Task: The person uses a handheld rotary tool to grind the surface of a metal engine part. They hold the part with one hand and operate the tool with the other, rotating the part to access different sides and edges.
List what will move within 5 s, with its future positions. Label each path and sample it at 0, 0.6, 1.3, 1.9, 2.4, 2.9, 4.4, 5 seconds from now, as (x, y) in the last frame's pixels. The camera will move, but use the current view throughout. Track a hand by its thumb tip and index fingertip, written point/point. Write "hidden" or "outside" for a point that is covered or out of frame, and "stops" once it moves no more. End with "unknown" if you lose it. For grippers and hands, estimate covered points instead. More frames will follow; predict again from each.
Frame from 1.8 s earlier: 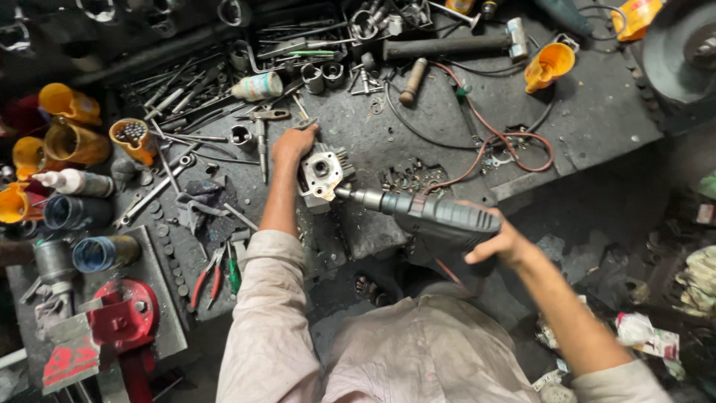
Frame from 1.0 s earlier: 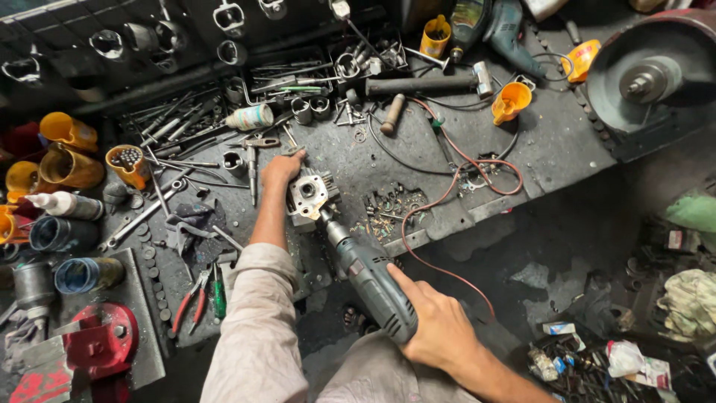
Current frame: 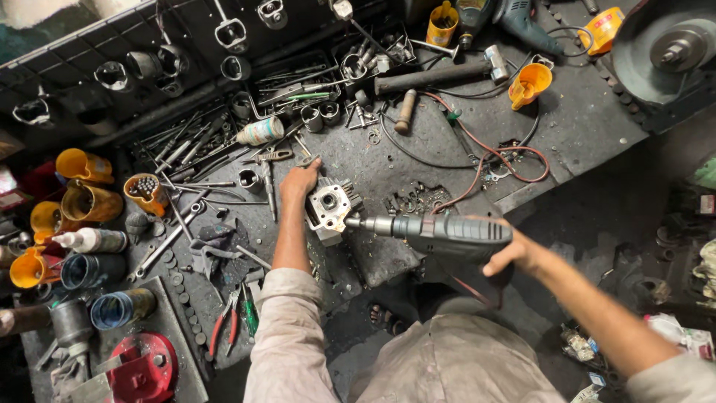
gray electric drill with grinding bit: (450, 234) (426, 290) (416, 280) (392, 192) (449, 241) (422, 284) (456, 243) (417, 292)
right hand: (494, 272)/(455, 228) (445, 341)/(440, 279) (445, 330)/(429, 254) (461, 203)/(395, 179) (493, 279)/(456, 232) (445, 329)/(440, 268) (494, 286)/(456, 229) (440, 340)/(438, 278)

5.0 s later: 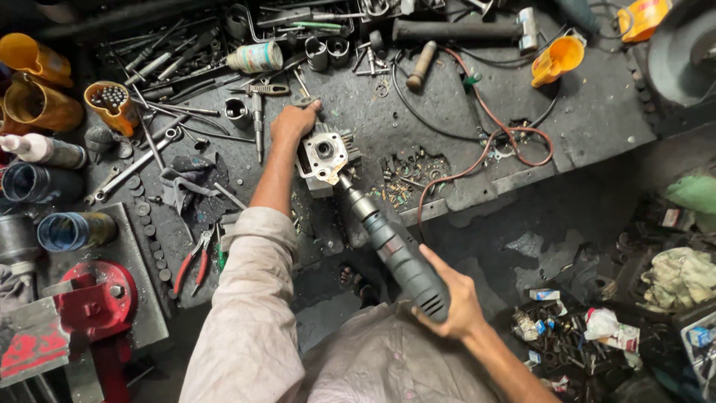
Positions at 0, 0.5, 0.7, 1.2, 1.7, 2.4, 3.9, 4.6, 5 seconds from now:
gray electric drill with grinding bit: (401, 259) (408, 237) (404, 199) (455, 164) (415, 245) (412, 201) (398, 267) (418, 222) (400, 139)
right hand: (415, 308)/(426, 248) (443, 283)/(417, 201) (469, 226)/(403, 165) (513, 202)/(453, 149) (427, 296)/(431, 233) (468, 243)/(416, 169) (412, 313)/(422, 258) (465, 259)/(421, 185) (479, 163)/(393, 121)

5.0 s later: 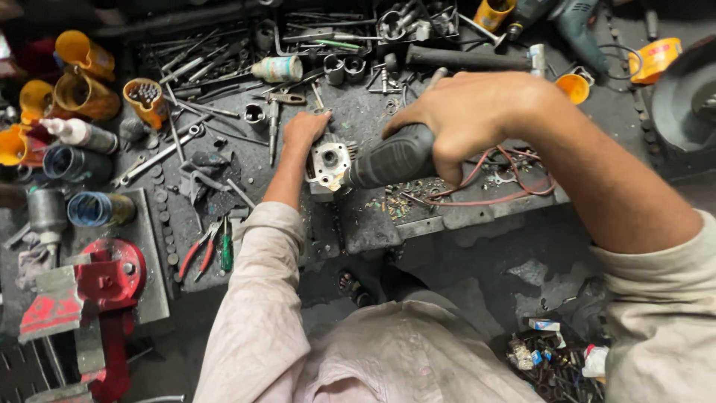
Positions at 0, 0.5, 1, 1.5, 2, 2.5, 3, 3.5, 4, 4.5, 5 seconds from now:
gray electric drill with grinding bit: (394, 159) (455, 265) (475, 238) (377, 199) (376, 199) (377, 198) (382, 195) (450, 161) (411, 167) (407, 151) (407, 159)
metal engine cylinder head: (330, 163) (327, 164) (340, 181) (349, 206) (345, 210) (344, 215) (352, 213) (297, 158) (316, 165) (334, 215) (332, 210)
left hand: (334, 109)/(310, 120) (331, 111)/(310, 123) (310, 124)/(296, 119) (319, 240)/(312, 232) (303, 249)/(305, 241) (301, 236)/(304, 230) (298, 216)/(299, 209) (281, 141)/(265, 140) (330, 139)/(319, 128) (284, 235)/(284, 231) (337, 241)/(294, 197)
right hand: (461, 189)/(390, 142) (491, 326)/(466, 264) (489, 298)/(485, 234) (410, 234)/(384, 193) (404, 237)/(379, 196) (408, 235)/(380, 198) (414, 235)/(395, 190) (469, 219)/(475, 159) (429, 212)/(428, 162) (446, 189)/(412, 158) (440, 198)/(410, 159)

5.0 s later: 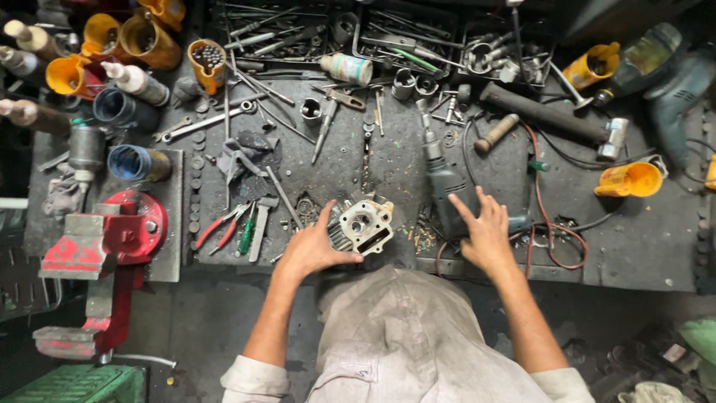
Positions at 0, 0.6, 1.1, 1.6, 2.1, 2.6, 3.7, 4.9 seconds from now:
metal engine cylinder head: (361, 226) (373, 235) (386, 237) (370, 222) (364, 226) (376, 219) (379, 215) (389, 242)
green-handled screwdriver: (247, 232) (247, 232) (247, 232) (247, 232) (247, 232) (250, 216) (478, 223) (419, 224)
left hand: (359, 260)/(328, 200) (366, 271)/(338, 216) (380, 274)/(350, 216) (374, 238)/(340, 207) (373, 245)/(342, 207) (259, 226)/(248, 219) (374, 232)/(339, 183) (394, 280)/(345, 240)
right hand: (470, 241)/(452, 195) (431, 227)/(438, 194) (437, 219)/(424, 192) (415, 217)/(418, 192) (372, 211)/(368, 187) (403, 200)/(401, 183) (446, 207)/(457, 180) (498, 251)/(463, 253)

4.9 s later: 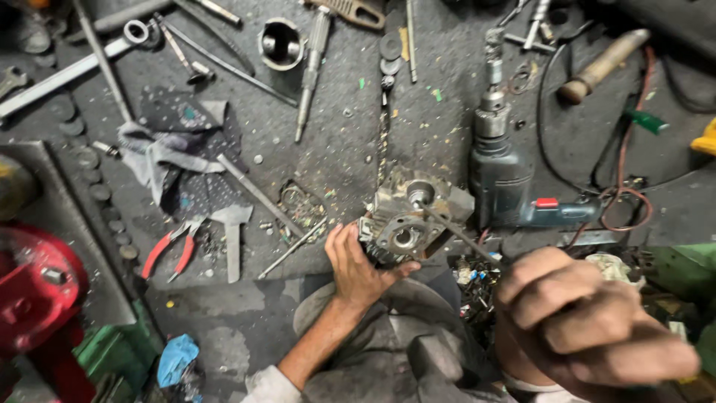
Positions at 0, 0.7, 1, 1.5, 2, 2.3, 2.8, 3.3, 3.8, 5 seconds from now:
green-handled screwdriver: (498, 264) (507, 266) (508, 257) (523, 262) (525, 244) (524, 245) (512, 248) (511, 252) (494, 259) (494, 255)
right hand: (692, 399)/(598, 357) (609, 368)/(613, 343) (708, 351)/(620, 334) (603, 310)/(599, 316) (635, 293)/(623, 298) (646, 300)/(622, 285) (574, 313)/(620, 310) (630, 306)/(600, 309) (554, 324)/(569, 316) (575, 304)/(570, 303)

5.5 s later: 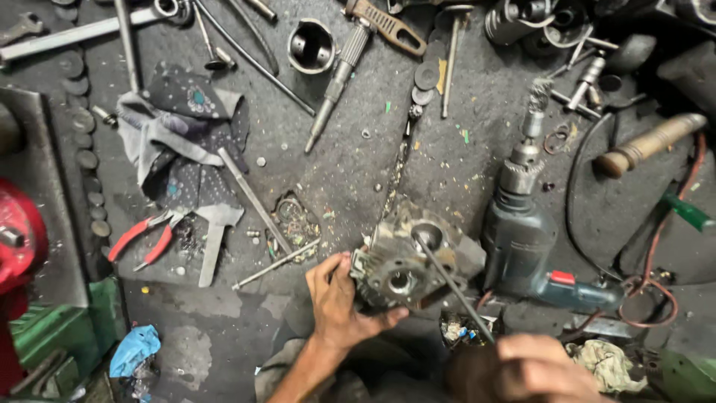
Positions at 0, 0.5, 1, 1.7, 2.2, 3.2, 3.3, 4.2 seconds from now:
metal engine cylinder head: (414, 260) (404, 231) (397, 260) (402, 292) stops
green-handled screwdriver: (492, 341) (533, 357) (549, 395) (312, 57) (393, 94) (339, 227) (338, 222) (343, 240)
splined steel shaft: (337, 86) (337, 86) (337, 86) (337, 86) (455, 165) (610, 268) (638, 264) (624, 244)
left hand: (408, 311)/(342, 258) (403, 272)/(337, 214) (374, 282)/(342, 211) (329, 82)/(294, 75) (399, 134)/(371, 148) (361, 243)/(352, 197) (351, 246)/(343, 193) (324, 267)/(374, 241)
right hand: outside outside/(512, 332) (517, 398)/(508, 379) (534, 284)/(543, 249) (506, 291)/(504, 259) (593, 266)/(616, 256) (610, 259)/(641, 254) (582, 226)/(585, 222)

